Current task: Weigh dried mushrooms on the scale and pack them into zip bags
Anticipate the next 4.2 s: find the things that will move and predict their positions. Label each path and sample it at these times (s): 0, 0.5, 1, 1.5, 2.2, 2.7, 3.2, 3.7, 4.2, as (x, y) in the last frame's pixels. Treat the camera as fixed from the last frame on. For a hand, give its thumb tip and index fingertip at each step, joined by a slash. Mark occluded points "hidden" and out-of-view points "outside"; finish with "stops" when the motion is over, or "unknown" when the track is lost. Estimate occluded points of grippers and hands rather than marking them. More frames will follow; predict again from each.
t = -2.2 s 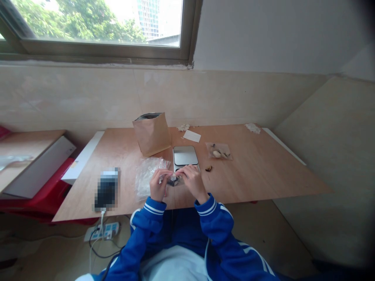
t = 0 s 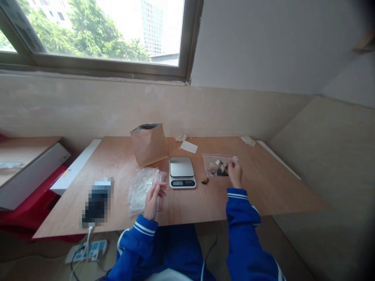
brown paper pouch with red label: (149, 144) (149, 144) (149, 144) (154, 150) (159, 162) stops
small dried mushroom: (205, 181) (205, 181) (206, 183) (190, 166) (186, 165) stops
left hand: (161, 184)/(166, 185) (155, 182)/(161, 184) (139, 132)/(138, 126) (144, 144)/(145, 146) (156, 171)/(155, 174) stops
right hand: (229, 158)/(227, 164) (209, 173)/(212, 166) (202, 181)/(200, 180) (187, 166)/(185, 164) (162, 177)/(158, 180) (144, 167)/(146, 163) unknown

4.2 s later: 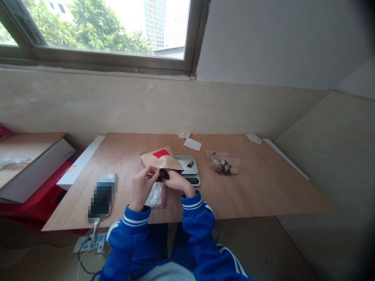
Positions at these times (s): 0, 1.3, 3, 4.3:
round brown dried mushroom: (165, 175) (186, 164) (178, 157) (178, 157)
left hand: (159, 171)/(159, 173) (157, 166)/(157, 168) (154, 168)/(154, 171) (148, 161)/(147, 163)
right hand: (160, 177)/(154, 171) (185, 163)/(184, 159) (159, 173)/(154, 166) (187, 164)/(188, 160)

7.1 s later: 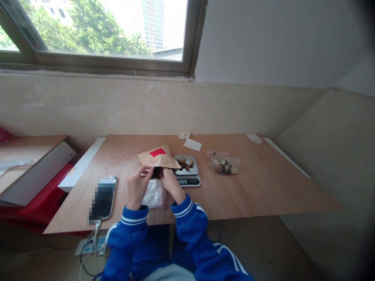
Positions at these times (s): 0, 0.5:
right hand: (160, 169)/(155, 165) (200, 173)/(202, 171)

